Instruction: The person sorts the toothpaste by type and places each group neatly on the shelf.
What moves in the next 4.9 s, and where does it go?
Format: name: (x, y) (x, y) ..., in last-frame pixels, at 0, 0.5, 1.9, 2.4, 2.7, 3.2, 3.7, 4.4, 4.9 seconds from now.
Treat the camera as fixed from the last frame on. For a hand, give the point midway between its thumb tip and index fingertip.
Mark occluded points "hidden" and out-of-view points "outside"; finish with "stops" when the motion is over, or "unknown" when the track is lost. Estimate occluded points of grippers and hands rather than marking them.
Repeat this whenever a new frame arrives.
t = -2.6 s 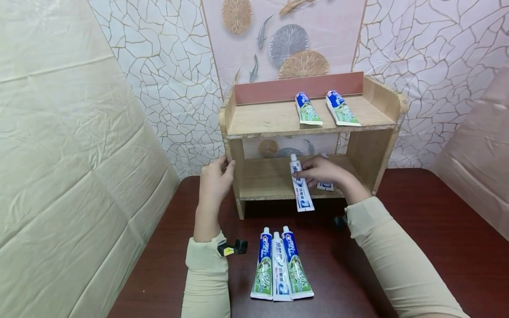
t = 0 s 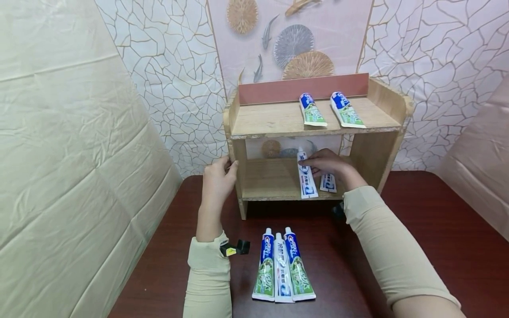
right hand: (307, 164) (308, 163) (307, 162) (308, 164) (308, 164) (309, 168) (310, 166) (312, 169) (316, 180)

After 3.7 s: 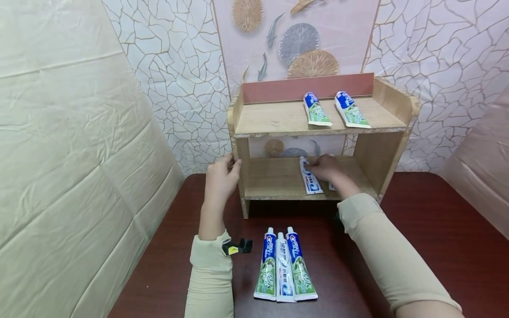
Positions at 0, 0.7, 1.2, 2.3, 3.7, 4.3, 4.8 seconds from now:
right hand: (314, 166) (315, 169) (319, 180) (323, 189) (306, 240) (303, 250) (302, 253)

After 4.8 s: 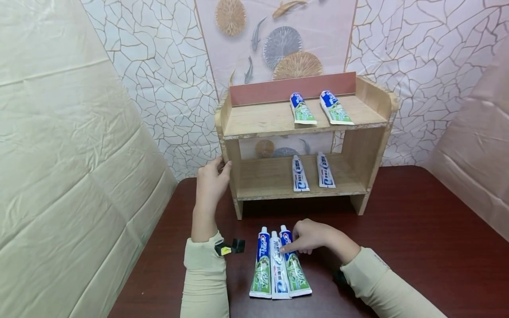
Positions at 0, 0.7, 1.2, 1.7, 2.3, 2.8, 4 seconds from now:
blue and green toothpaste tube: (292, 261) (293, 261) (293, 261) (294, 261) (294, 261) (295, 260) (302, 254)

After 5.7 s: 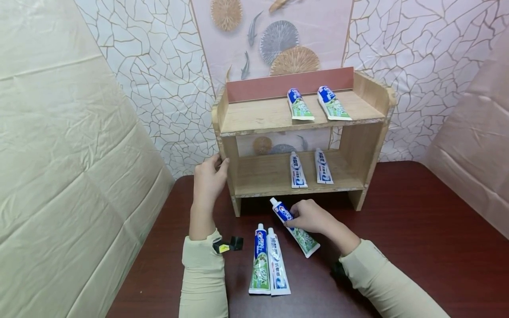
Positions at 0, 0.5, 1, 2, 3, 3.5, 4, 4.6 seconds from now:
blue and green toothpaste tube: (295, 228) (295, 224) (294, 220) (295, 212) (296, 203) (296, 202) (295, 199) (295, 196)
right hand: (293, 223) (293, 218) (292, 215) (292, 206) (293, 198) (294, 195) (293, 191) (293, 188)

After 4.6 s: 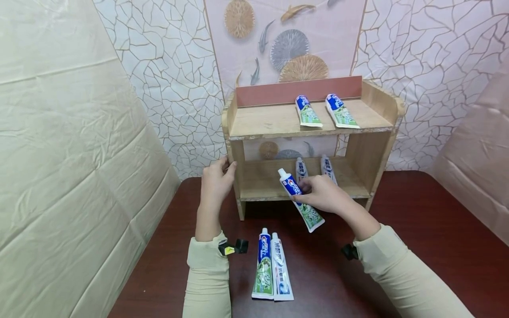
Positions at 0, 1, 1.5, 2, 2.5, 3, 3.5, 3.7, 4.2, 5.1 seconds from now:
blue and green toothpaste tube: (301, 201) (298, 193) (295, 187) (292, 179) (288, 168) (285, 164) (282, 156) (281, 150) (274, 133) (272, 110)
right hand: (299, 193) (296, 187) (294, 182) (291, 173) (287, 162) (284, 156) (281, 148) (279, 143) (274, 128) (275, 104)

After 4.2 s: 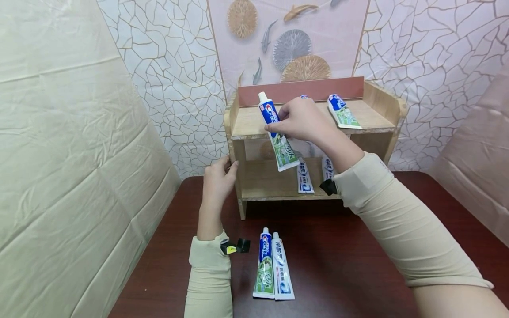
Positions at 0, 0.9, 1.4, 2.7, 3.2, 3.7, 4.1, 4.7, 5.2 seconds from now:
blue and green toothpaste tube: (278, 133) (275, 109) (280, 102) (279, 112) stops
right hand: (277, 128) (278, 103) (283, 94) (288, 101) (279, 102) (275, 103) (274, 108) (273, 116) (275, 133)

